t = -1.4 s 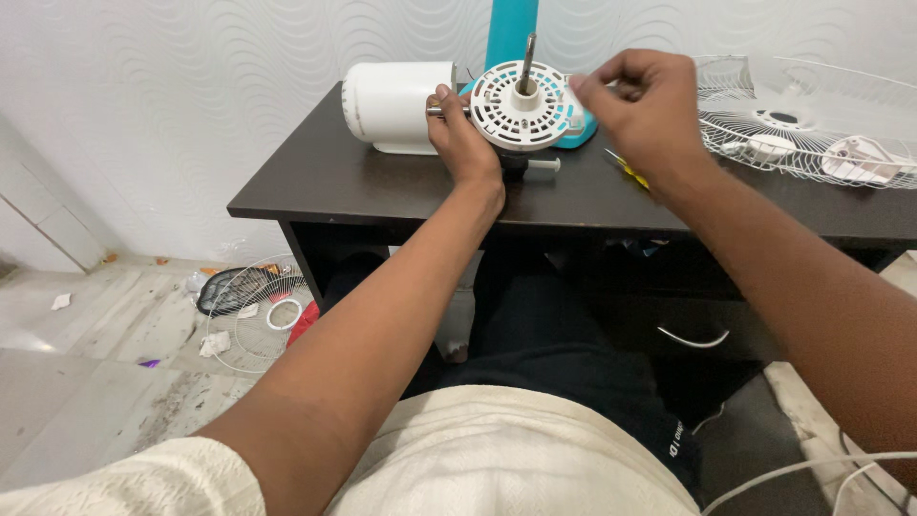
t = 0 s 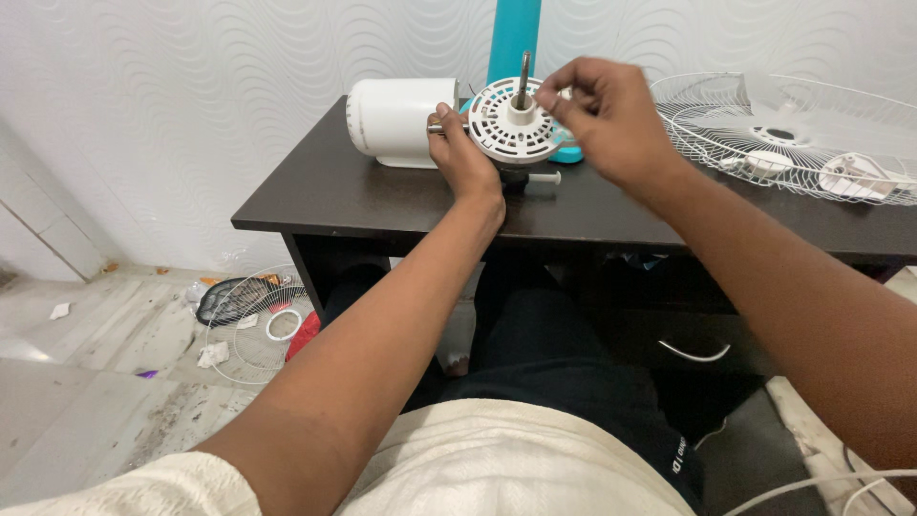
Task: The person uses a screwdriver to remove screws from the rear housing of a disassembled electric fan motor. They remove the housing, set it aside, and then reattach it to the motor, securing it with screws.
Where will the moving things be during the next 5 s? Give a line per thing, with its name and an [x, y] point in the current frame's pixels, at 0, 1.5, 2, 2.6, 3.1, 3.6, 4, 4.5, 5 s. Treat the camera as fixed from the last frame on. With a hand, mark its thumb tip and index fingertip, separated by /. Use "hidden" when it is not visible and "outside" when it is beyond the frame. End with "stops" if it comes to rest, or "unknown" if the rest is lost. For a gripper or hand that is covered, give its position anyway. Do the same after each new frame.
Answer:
white round vented motor cover: [517, 119] [523, 121] [537, 124] [535, 127] [535, 130] [529, 132] [532, 133] [531, 130] [525, 123]
left hand: [435, 106]/[465, 120] [441, 103]/[469, 115] [453, 91]/[487, 87] [460, 86]/[517, 81] [444, 92]/[506, 85] [439, 98]/[500, 93] [502, 106]/[505, 91] [512, 118]/[501, 89] [504, 112]/[490, 90]
right hand: [545, 105]/[543, 102] [536, 177]/[566, 81] [531, 172]/[558, 96] [538, 182]/[551, 96] [540, 189]/[547, 92] [531, 195]/[549, 86] [534, 194]/[549, 85] [536, 190]/[545, 83] [536, 176]/[536, 77]

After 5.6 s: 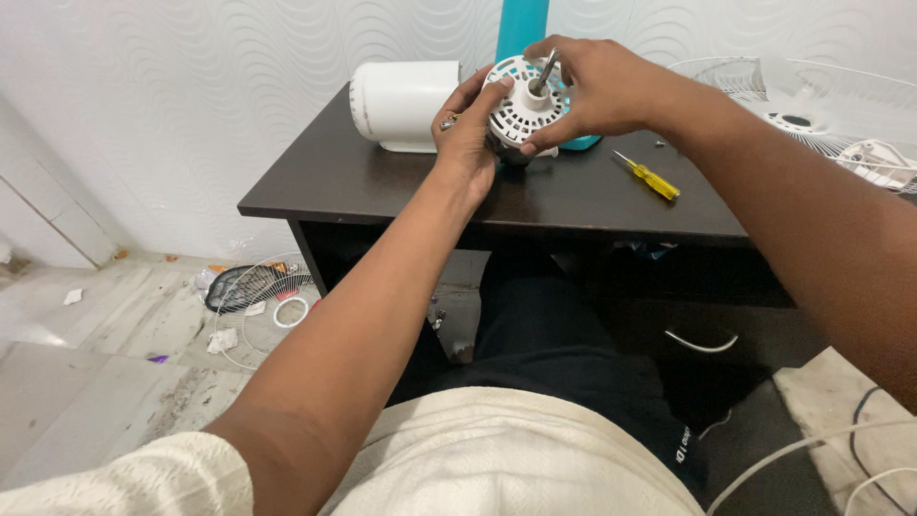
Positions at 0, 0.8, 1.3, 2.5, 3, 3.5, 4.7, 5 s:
white round vented motor cover: [529, 102] [529, 96] [530, 95] [536, 95] [534, 91] [536, 82] [554, 130] [559, 145]
fan motor with metal shaft: [512, 149] [513, 146] [513, 144] [522, 145] [525, 139] [527, 132] [518, 136] [516, 137]
small metal screw: hidden hidden hidden hidden hidden [611, 103] [586, 99] [576, 112]
left hand: [505, 82]/[496, 69] [503, 82]/[505, 86] [504, 81]/[503, 84] [509, 84]/[508, 85] [504, 79]/[500, 81] [507, 73]/[499, 85] [539, 115]/[536, 92] [553, 131]/[550, 118]
right hand: [540, 157]/[538, 53] [530, 152]/[540, 52] [530, 153]/[548, 74] [550, 141]/[561, 63] [671, 149]/[646, 155] [625, 91]/[605, 50] [595, 99]/[600, 89] [583, 116]/[582, 99]

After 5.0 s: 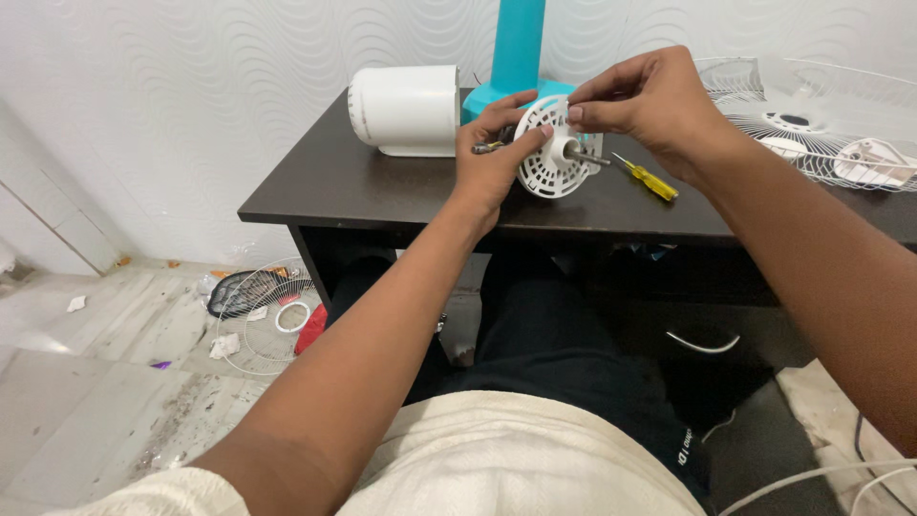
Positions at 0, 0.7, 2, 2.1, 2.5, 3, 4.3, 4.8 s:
white round vented motor cover: [555, 146] [555, 149] [562, 154] [562, 150] [552, 106] [552, 93] [544, 94] [540, 99]
fan motor with metal shaft: [512, 139] [512, 146] [522, 138] [518, 136] [529, 148] [538, 135] [541, 144] [540, 150]
small metal screw: [570, 113] hidden hidden hidden hidden hidden hidden [580, 87]
left hand: [548, 132]/[545, 119] [536, 170]/[540, 142] [516, 157]/[512, 145] [514, 145]/[513, 135] [497, 93]/[509, 95] [556, 152]/[503, 67] [569, 136]/[496, 54] [573, 141]/[497, 49]
right hand: [578, 117]/[577, 101] [572, 145]/[570, 135] [577, 164]/[578, 155] [576, 146]/[579, 137] [564, 64]/[564, 52] [549, 48]/[550, 35] outside/[602, 1] [582, 91]/[590, 103]

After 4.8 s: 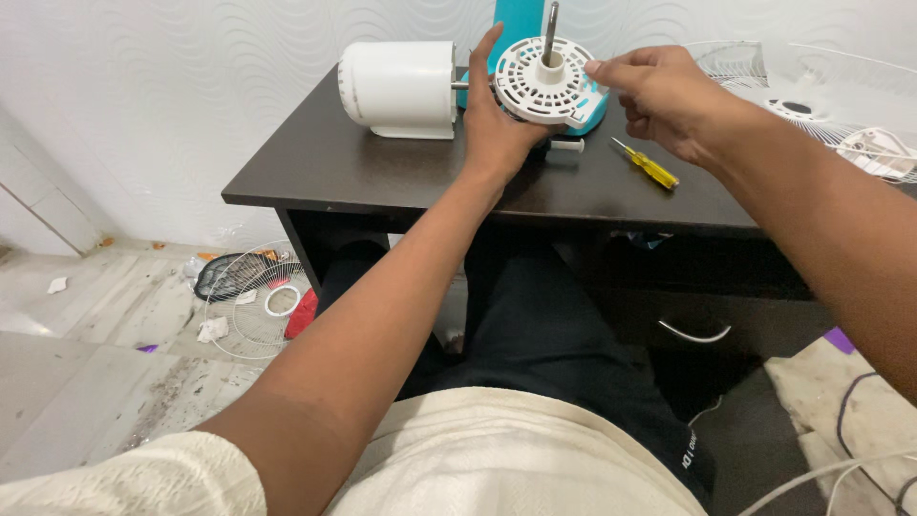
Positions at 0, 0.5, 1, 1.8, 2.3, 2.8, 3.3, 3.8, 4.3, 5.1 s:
small metal screw: [587, 69] [581, 55] [580, 43] hidden hidden hidden hidden hidden hidden [539, 72]
left hand: [579, 126]/[502, 25] [587, 128]/[524, 26] [587, 132]/[542, 37] [583, 131]/[536, 44] [581, 125]/[521, 38] [577, 126]/[519, 36] [577, 122]/[520, 38] [576, 122]/[519, 38] [577, 120]/[529, 58] [582, 121]/[521, 47]
right hand: [590, 73]/[597, 86] [582, 59]/[583, 59] [582, 52]/[585, 58] outside/[590, 37] [573, 9]/[574, 16] [574, 15]/[573, 21] [581, 16]/[576, 19] [578, 11]/[574, 6] [550, 9]/outside [544, 70]/[551, 54]

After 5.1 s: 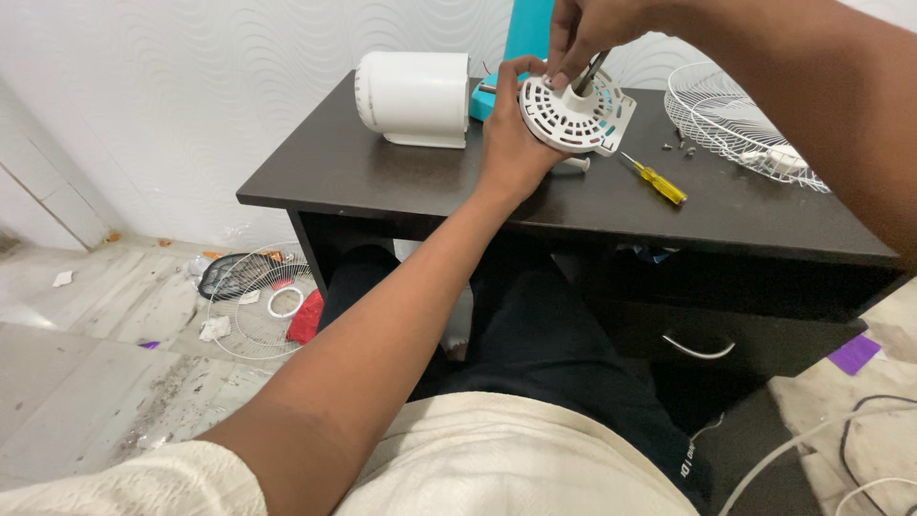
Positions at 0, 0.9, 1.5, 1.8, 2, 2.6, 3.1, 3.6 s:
white round vented motor cover: [575, 109] [574, 108] [574, 106] [576, 104] [574, 105] [557, 91] [562, 91] [565, 90]
fan motor with metal shaft: [556, 155] [558, 155] [558, 155] [558, 152] [556, 152] [547, 138] stops
left hand: [596, 138]/[538, 64] [598, 138]/[533, 61] [596, 134]/[529, 63] [593, 133]/[530, 62] [590, 137]/[529, 64] [578, 126]/[510, 64] [589, 130]/[513, 58] [591, 132]/[525, 56]
right hand: [559, 86]/[566, 70] [563, 85]/[561, 74] [563, 86]/[562, 72] [558, 78]/[555, 64] [564, 76]/[561, 60] [569, 143]/[594, 44] [583, 140]/[588, 54] [587, 141]/[577, 53]

